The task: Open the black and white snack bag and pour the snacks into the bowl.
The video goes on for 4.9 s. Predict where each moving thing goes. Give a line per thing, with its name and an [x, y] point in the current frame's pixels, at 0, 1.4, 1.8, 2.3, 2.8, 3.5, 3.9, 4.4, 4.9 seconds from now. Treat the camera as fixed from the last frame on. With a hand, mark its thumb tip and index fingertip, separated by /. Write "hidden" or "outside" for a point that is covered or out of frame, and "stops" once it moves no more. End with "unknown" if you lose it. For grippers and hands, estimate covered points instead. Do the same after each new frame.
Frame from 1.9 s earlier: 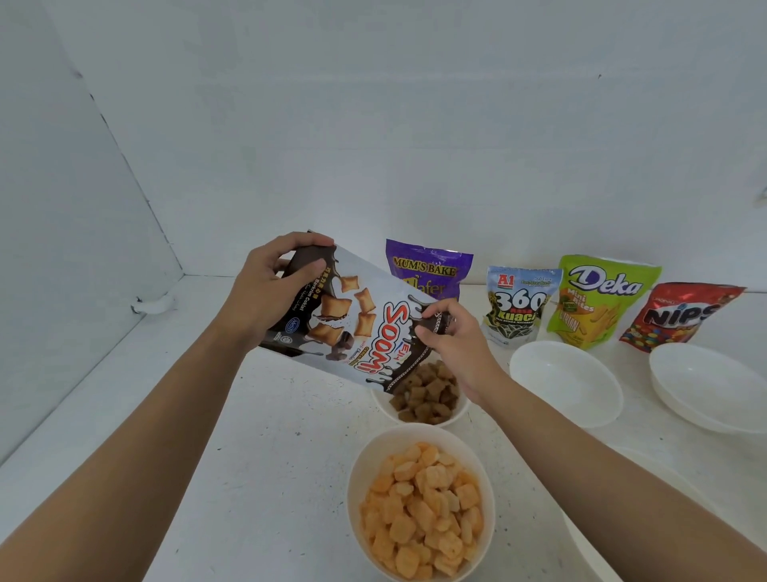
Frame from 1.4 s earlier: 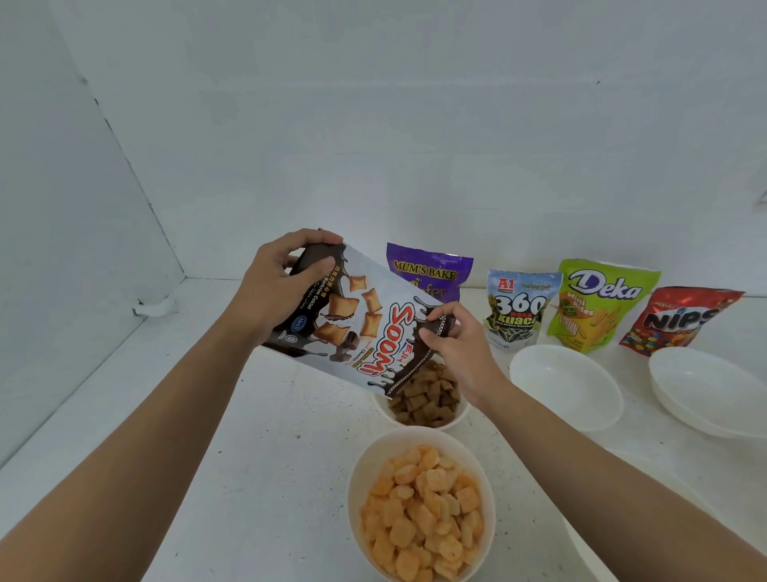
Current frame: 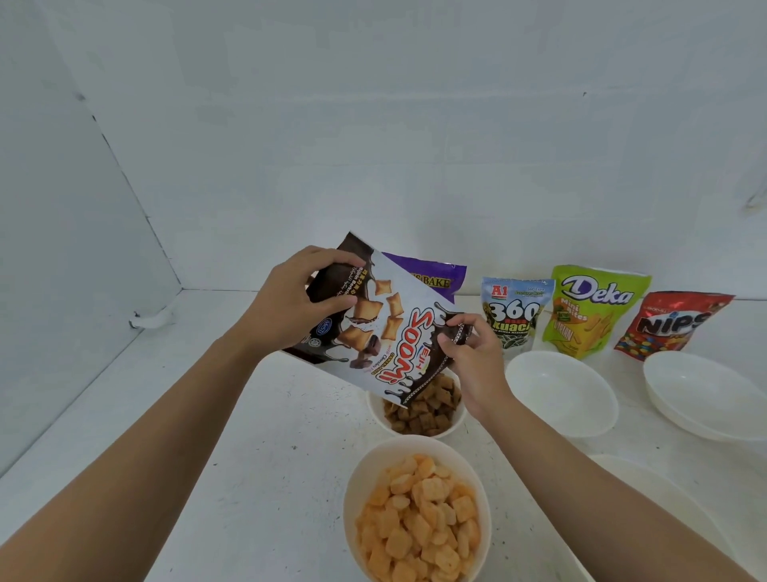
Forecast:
black and white Soomi snack bag: [374, 322] [373, 315] [368, 319] [371, 325] [392, 313] [396, 324] [406, 316] [414, 307] [407, 299]
left hand: [352, 295]/[357, 259] [356, 268]/[371, 242] [357, 270]/[368, 243] [351, 302]/[357, 252] [358, 281]/[358, 235] [367, 279]/[369, 280] [388, 265]/[392, 243] [393, 261]/[396, 248] [355, 249]/[358, 245]
right hand: [438, 340]/[447, 326] [432, 345]/[443, 334] [428, 352]/[439, 339] [430, 347]/[444, 335] [441, 344]/[455, 334] [431, 297]/[448, 273] [446, 281]/[450, 265] [462, 267]/[464, 263] [441, 295]/[469, 271]

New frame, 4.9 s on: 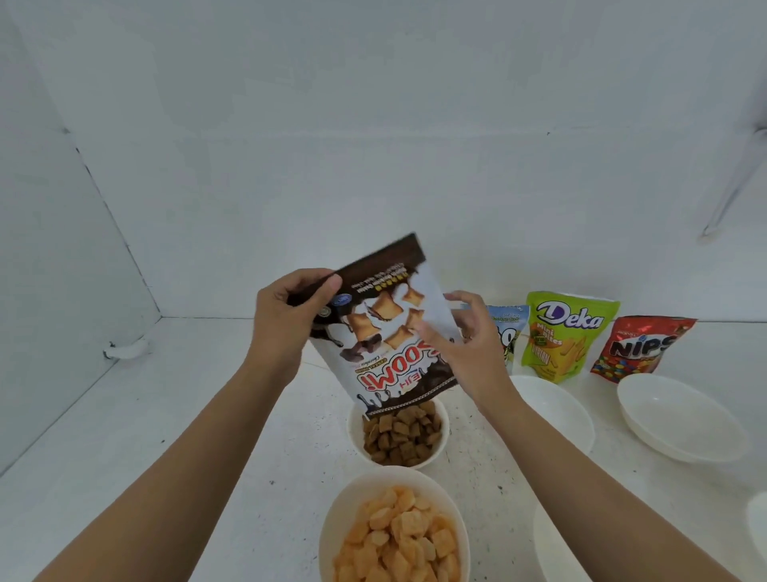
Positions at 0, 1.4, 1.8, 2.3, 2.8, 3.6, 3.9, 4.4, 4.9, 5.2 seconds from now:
black and white Soomi snack bag: [383, 328] [307, 327] [393, 332] [471, 365] [602, 435] hidden hidden outside outside outside
left hand: [333, 279]/[336, 276] [316, 263]/[316, 227] [375, 254]/[379, 259] [415, 299]/[412, 299] [467, 282]/[471, 284] outside outside outside outside outside
right hand: [417, 323]/[444, 299] [365, 274]/[367, 261] [403, 265]/[397, 249] [443, 295]/[443, 296] [580, 292]/[595, 277] outside outside outside outside outside

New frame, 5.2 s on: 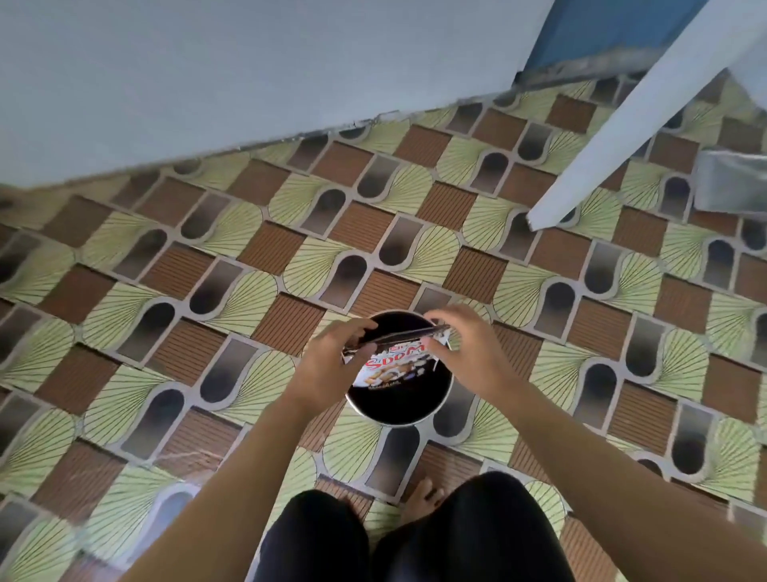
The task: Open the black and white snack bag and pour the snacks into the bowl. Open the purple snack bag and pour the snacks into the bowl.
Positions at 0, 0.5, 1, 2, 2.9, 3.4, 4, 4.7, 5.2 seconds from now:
black and white Soomi snack bag: [393, 360] [422, 404] hidden hidden hidden hidden hidden hidden hidden
left hand: [369, 349]/[376, 329] [284, 47]/[306, 70] unknown
right hand: [426, 339]/[425, 318] [410, 57]/[403, 57] unknown

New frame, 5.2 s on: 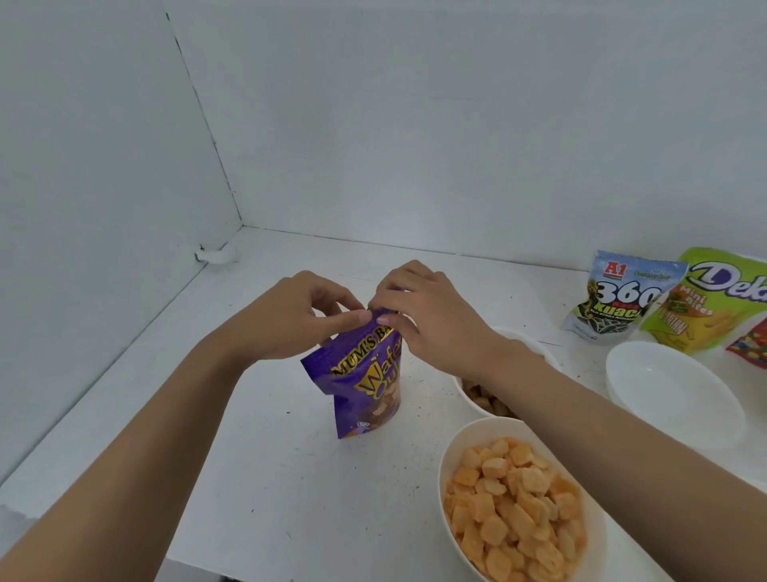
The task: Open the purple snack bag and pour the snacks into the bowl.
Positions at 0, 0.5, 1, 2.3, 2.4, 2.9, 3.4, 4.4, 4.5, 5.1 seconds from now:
purple wafer snack bag: [362, 377] [384, 372] [376, 359] [367, 376] [374, 369] [380, 371] [369, 386] [367, 270] [388, 271] [644, 337]
left hand: [367, 309]/[367, 315] [365, 326]/[377, 327] [336, 313]/[351, 318] [348, 334]/[353, 331] [345, 320]/[354, 316] [350, 301]/[358, 304] [353, 395]/[348, 367] [306, 304]/[315, 282] [318, 297]/[332, 282] [560, 355]/[534, 323]
right hand: [381, 312]/[371, 313] [381, 320]/[376, 317] [427, 300]/[418, 302] [391, 330]/[393, 331] [402, 318]/[402, 319] [407, 313]/[408, 316] [377, 331]/[349, 319] [405, 178]/[389, 170] [431, 188]/[421, 181] [723, 260]/[715, 239]

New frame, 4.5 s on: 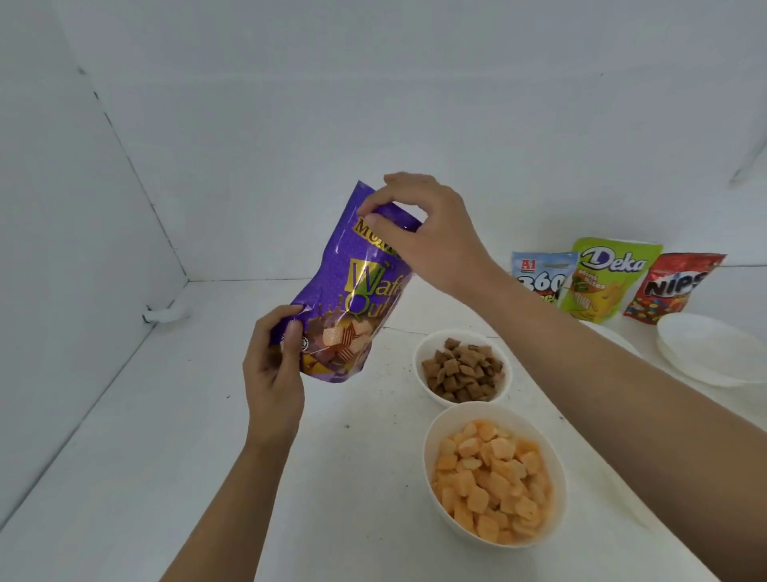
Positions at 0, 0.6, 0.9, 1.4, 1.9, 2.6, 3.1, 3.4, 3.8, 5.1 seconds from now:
purple wafer snack bag: [350, 289] [550, 304] [628, 340] [662, 393] [682, 428] [679, 427] [680, 425] [677, 416] [686, 418] [732, 418]
left hand: [291, 324]/[302, 308] [494, 328]/[472, 310] [558, 351]/[548, 336] [634, 378]/[577, 356] [653, 404]/[621, 381] [627, 401]/[619, 380] [642, 396]/[652, 375] [660, 381]/[648, 359] [696, 376]/[674, 351] [754, 405]/[697, 370]
right hand: [375, 218]/[366, 213] [581, 240]/[574, 227] [675, 284]/[668, 266] [716, 368]/[695, 349] [727, 419]/[714, 398] [745, 407]/[728, 383] [744, 427]/[718, 409] [736, 414]/[723, 398] [723, 421]/[735, 415] [762, 432]/[756, 401]

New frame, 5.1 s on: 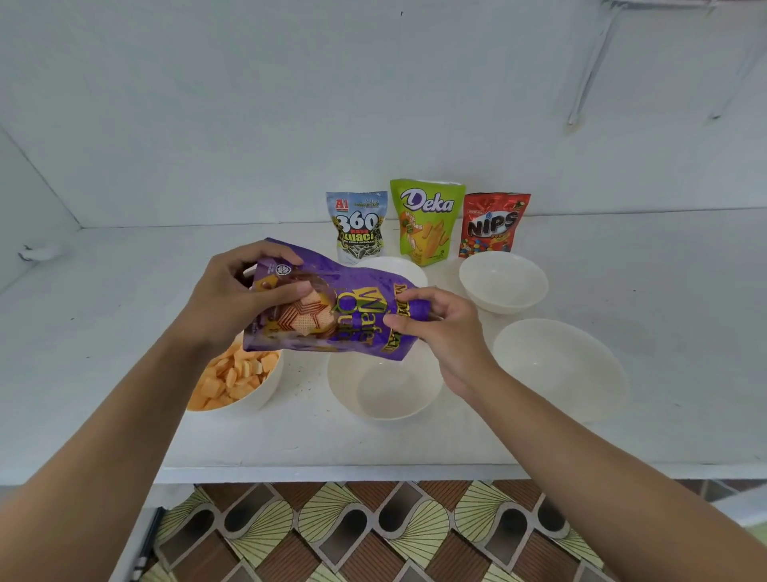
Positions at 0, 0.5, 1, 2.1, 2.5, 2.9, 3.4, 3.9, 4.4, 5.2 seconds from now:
purple wafer snack bag: [338, 306] [334, 325] [333, 326] [337, 314] [337, 317] [336, 312] [329, 304] [320, 318] [322, 307] [330, 310]
left hand: [309, 286]/[298, 264] [286, 286]/[294, 273] [273, 281]/[284, 274] [307, 275]/[310, 263] [307, 271]/[313, 262] [306, 265]/[308, 256] [284, 262]/[290, 254] [279, 270]/[287, 262] [293, 257]/[298, 248] [308, 256]/[312, 248]
right hand: [386, 323]/[398, 301] [401, 301]/[405, 297] [400, 297]/[407, 290] [367, 347]/[380, 297] [377, 343]/[390, 303] [391, 332]/[402, 304] [393, 325]/[403, 303] [390, 336]/[393, 307] [389, 337]/[395, 318] [393, 334]/[406, 320]

